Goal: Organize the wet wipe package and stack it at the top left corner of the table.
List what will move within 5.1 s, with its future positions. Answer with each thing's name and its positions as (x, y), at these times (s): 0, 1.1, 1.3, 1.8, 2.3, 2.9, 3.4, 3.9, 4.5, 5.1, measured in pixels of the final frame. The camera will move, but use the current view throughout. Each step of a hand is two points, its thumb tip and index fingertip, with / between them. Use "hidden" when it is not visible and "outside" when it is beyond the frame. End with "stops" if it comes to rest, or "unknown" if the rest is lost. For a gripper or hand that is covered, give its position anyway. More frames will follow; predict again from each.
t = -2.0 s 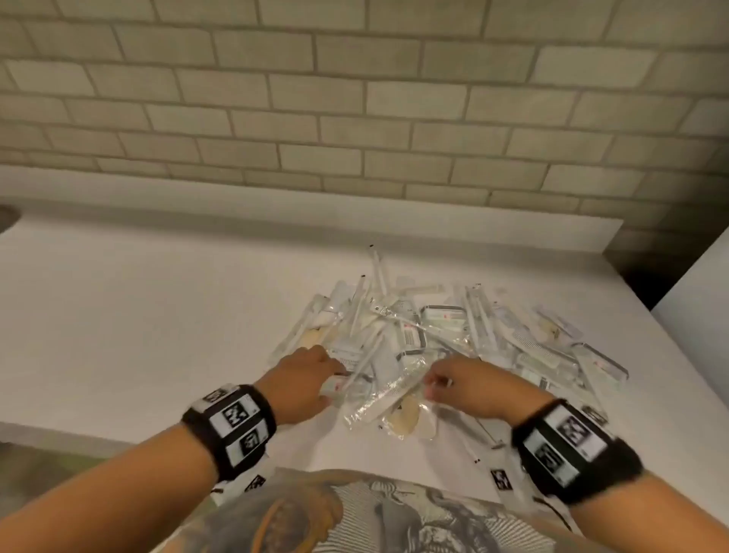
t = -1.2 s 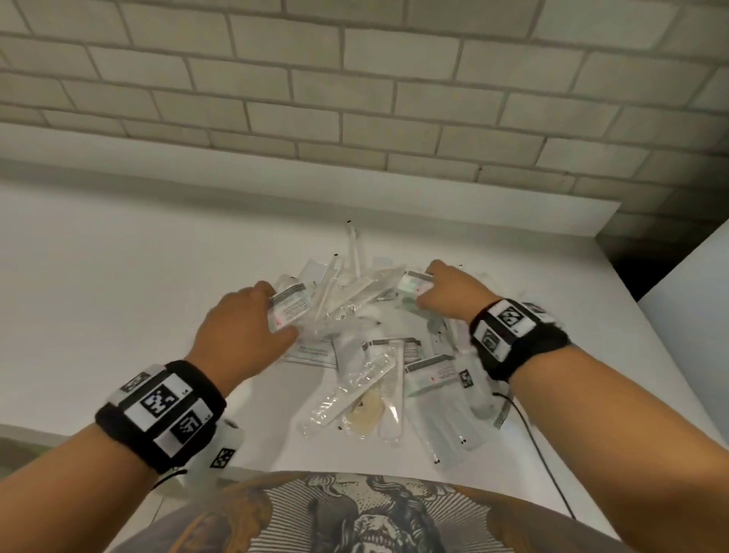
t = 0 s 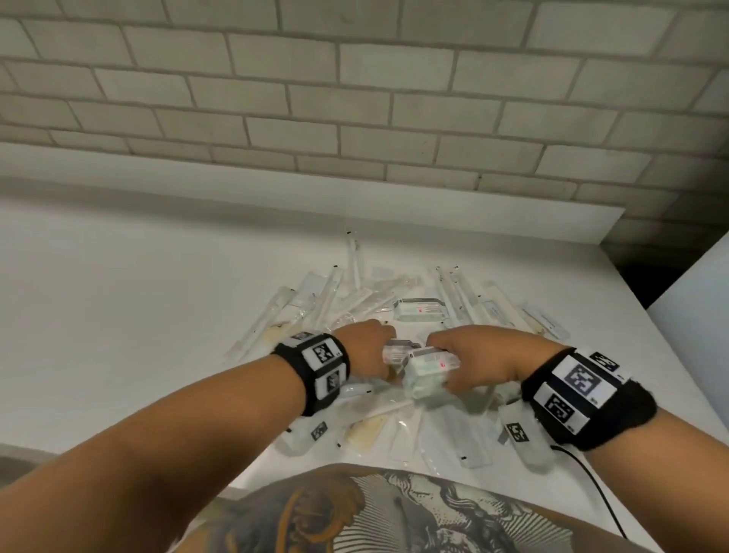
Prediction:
teal wet wipe pack: (398, 352) (215, 329) (208, 318) (207, 319) (214, 323) (225, 331) (220, 332) (219, 332) (218, 332) (212, 331)
teal wet wipe pack: hidden (230, 350) (234, 343) (250, 339) (253, 307) (230, 320) (224, 323) (222, 324) (219, 323) (213, 323)
teal wet wipe pack: (431, 365) (281, 327) (286, 317) hidden hidden (307, 316) (226, 302) (217, 310) (216, 309) (215, 315)
teal wet wipe pack: (426, 382) (150, 306) (122, 284) (103, 281) (81, 277) (81, 277) (81, 277) (180, 291) (179, 282) (7, 257)
left hand: (395, 380)/(391, 357) (225, 328)/(214, 326) (208, 292)/(205, 309) (195, 300)/(215, 298) (193, 332)/(219, 307) (209, 330)/(214, 310) (208, 337)/(217, 298) (208, 331)/(213, 308) (211, 331)/(219, 309) (192, 276)/(204, 292)
right hand: (448, 389)/(426, 369) (298, 347)/(295, 324) (277, 325)/(281, 277) (248, 319)/(267, 332) (248, 317)/(255, 296) (328, 327)/(320, 297) (232, 293)/(239, 298) (301, 335)/(308, 316) (294, 326)/(305, 307) (205, 275)/(233, 273)

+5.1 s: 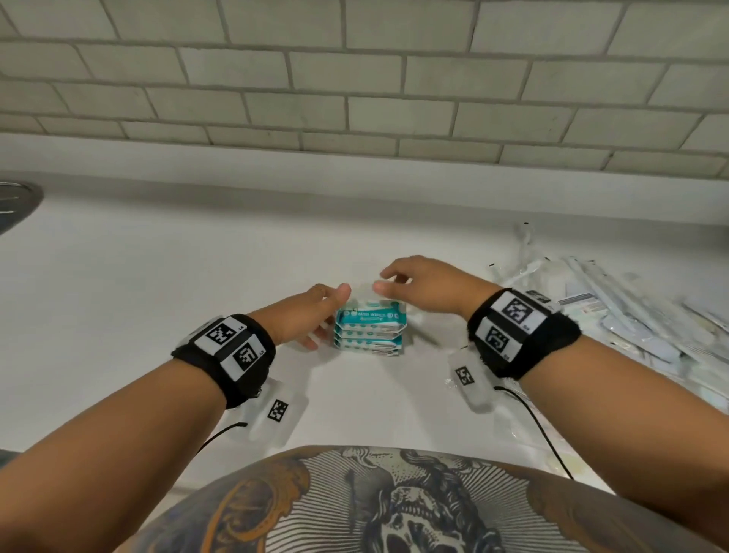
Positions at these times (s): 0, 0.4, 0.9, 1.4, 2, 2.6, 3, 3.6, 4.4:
teal wet wipe pack: (369, 345) (376, 337) (376, 345) (377, 346) (374, 314) (355, 236) (359, 203) (355, 202) (350, 201)
teal wet wipe pack: (369, 336) (376, 320) (377, 328) (377, 329) (374, 308) (355, 228) (359, 195) (355, 194) (350, 193)
teal wet wipe pack: (369, 327) (375, 308) (377, 315) (376, 317) (375, 302) (356, 220) (360, 188) (356, 186) (350, 185)
teal wet wipe pack: (371, 312) (374, 298) (375, 304) (374, 305) (372, 286) (355, 194) (358, 166) (355, 169) (350, 174)
left hand: (349, 286)/(345, 301) (368, 333)/(348, 273) (377, 367)/(358, 301) (373, 366)/(337, 285) (374, 292)/(362, 304) (353, 200)/(348, 217) (356, 167)/(350, 186) (336, 157)/(345, 185) (331, 197)/(316, 199)
right hand: (370, 285)/(380, 279) (379, 341)/(388, 288) (382, 370)/(407, 301) (398, 368)/(418, 290) (387, 300)/(388, 306) (365, 213)/(369, 225) (366, 179)/(370, 187) (373, 165)/(368, 184) (437, 204)/(438, 214)

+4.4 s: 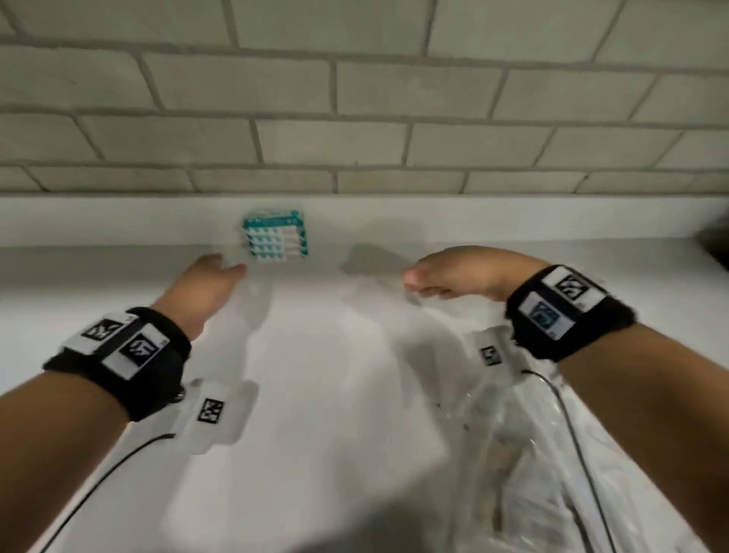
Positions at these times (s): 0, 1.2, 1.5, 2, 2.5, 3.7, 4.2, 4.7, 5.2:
teal wet wipe pack: hidden hidden hidden hidden outside (362, 551) (317, 531) outside outside
teal wet wipe pack: hidden outside outside outside (720, 484) (389, 550) outside (407, 512) outside
teal wet wipe pack: hidden hidden outside outside outside (495, 519) (501, 520) (506, 521) (512, 522)
long clear-wrapped swab: hidden hidden hidden (522, 517) (522, 517) (405, 503) (406, 452) stops
left hand: (250, 267)/(230, 264) (638, 418)/(600, 359) (640, 413)/(594, 370) outside outside/(717, 441) outside/(331, 500) (289, 508)/(311, 485) outside/(328, 503) outside/(335, 481)
right hand: (404, 276)/(403, 279) outside outside outside outside (477, 524)/(456, 438) (394, 550)/outside (430, 539)/(405, 504) outside/(364, 511)

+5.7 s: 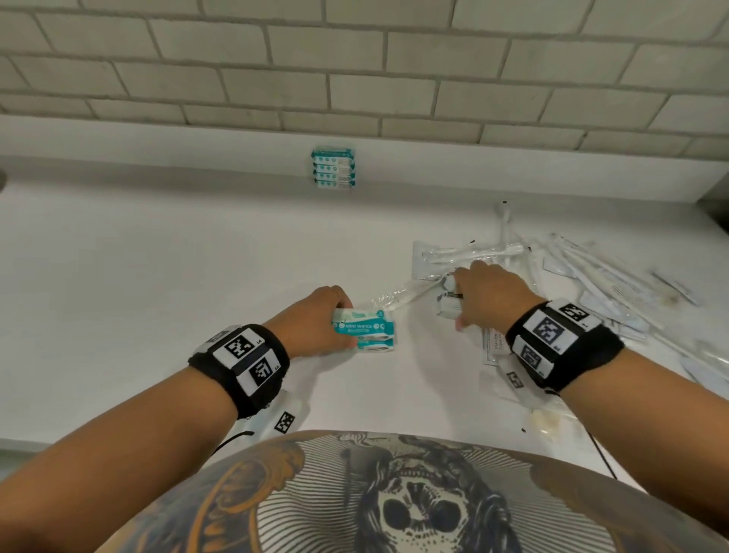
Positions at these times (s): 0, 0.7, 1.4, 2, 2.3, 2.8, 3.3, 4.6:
teal wet wipe pack: (451, 299) (426, 363) (431, 329) (365, 316) (368, 319) (361, 320) (361, 326) (367, 317)
teal wet wipe pack: (469, 274) (469, 274) (469, 274) (469, 274) (457, 279) (431, 331) (366, 298) (366, 304)
left hand: (355, 340)/(349, 314) (356, 350)/(353, 323) (356, 351)/(349, 329) (365, 353)/(362, 285) (363, 343)/(360, 315) (353, 343)/(351, 314) (349, 283)/(334, 277) (375, 368)/(345, 302)
right hand: (456, 325)/(458, 287) (423, 366)/(412, 331) (440, 306)/(447, 318) (370, 322)/(364, 290) (471, 290)/(460, 275) (434, 286)/(447, 295) (377, 312)/(367, 284) (373, 364)/(395, 298)

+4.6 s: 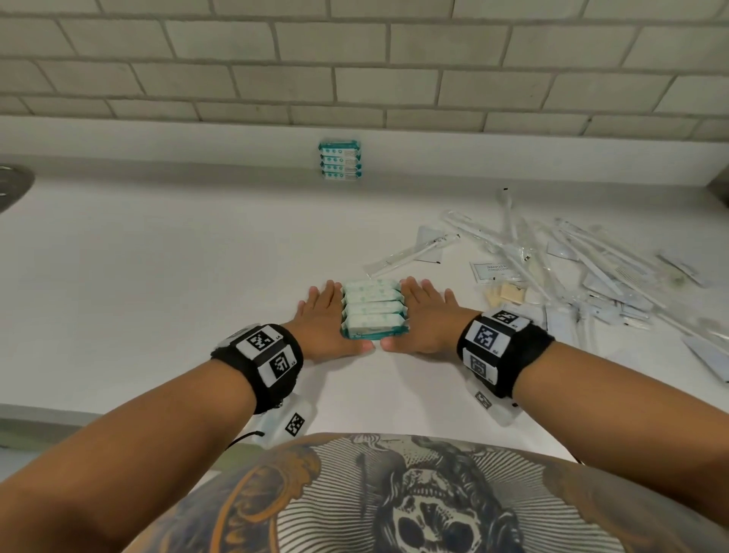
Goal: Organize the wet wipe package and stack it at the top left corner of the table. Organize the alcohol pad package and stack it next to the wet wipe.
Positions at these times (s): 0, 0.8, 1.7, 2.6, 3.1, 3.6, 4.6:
teal wet wipe pack: (375, 327) (373, 319) (338, 182) stops
teal wet wipe pack: (374, 310) (372, 304) (338, 177) stops
teal wet wipe pack: (372, 298) (371, 292) (339, 173) (338, 174) (336, 165) stops
teal wet wipe pack: (371, 286) (370, 282) (339, 164) (338, 164) (336, 154) stops
plain white sachet: (431, 244) (431, 244) (431, 244) (431, 244) (431, 244) (431, 244) (466, 223)
long clear-wrapped swab: (410, 254) (410, 254) (410, 254) (410, 254) (410, 254) (447, 265) (444, 291)
left hand: (380, 345)/(352, 286) (364, 327)/(344, 259) (330, 155)/(330, 174) (324, 147)/(338, 160) (322, 153)/(317, 161) (439, 279)/(423, 290) (466, 236)/(437, 232)
right hand: (378, 342)/(399, 281) (389, 323)/(380, 279) (335, 148)/(360, 164) (354, 152)/(346, 162) (388, 162)/(389, 169) (509, 261)/(494, 246) (499, 273)/(503, 243)

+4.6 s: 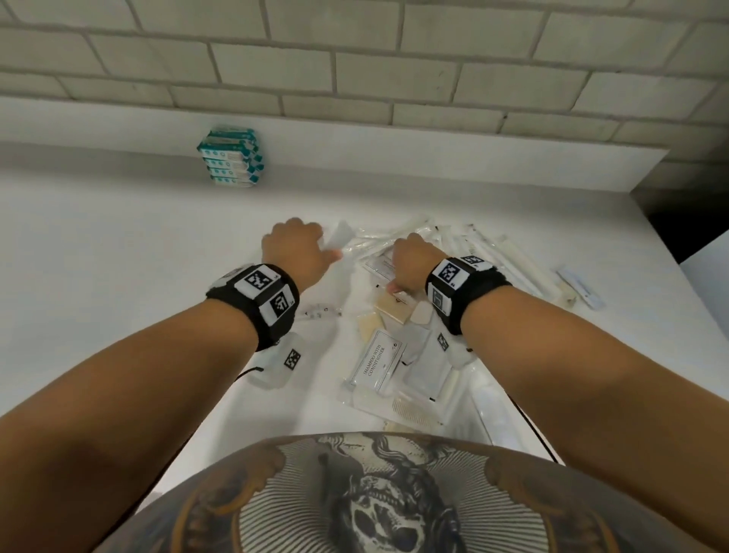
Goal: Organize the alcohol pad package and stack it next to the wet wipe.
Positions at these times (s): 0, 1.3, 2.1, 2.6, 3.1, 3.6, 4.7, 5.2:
bunch of white alcohol pad sachets: (382, 265) (455, 289) (377, 264) (370, 245) (371, 245) (383, 245) (407, 283) (384, 293)
plain white sachet: (338, 237) (323, 305) (322, 238) (306, 222) (298, 217) (303, 246) hidden hidden
printed alcohol pad sachet: hidden hidden (337, 291) (327, 253) (323, 249) (311, 273) (320, 333) (340, 299)
left hand: (340, 251)/(314, 245) (331, 317)/(305, 308) (364, 260)/(376, 252) (344, 262)/(353, 241) (334, 237)/(343, 231) (328, 245)/(341, 234) (316, 299)/(310, 280) (347, 307)/(340, 296)
right hand: (387, 290)/(399, 254) (462, 303)/(460, 287) (422, 263)/(371, 248) (363, 252)/(365, 234) (368, 265)/(370, 224) (379, 245)/(379, 226) (400, 282)/(420, 253) (364, 293)/(368, 278)

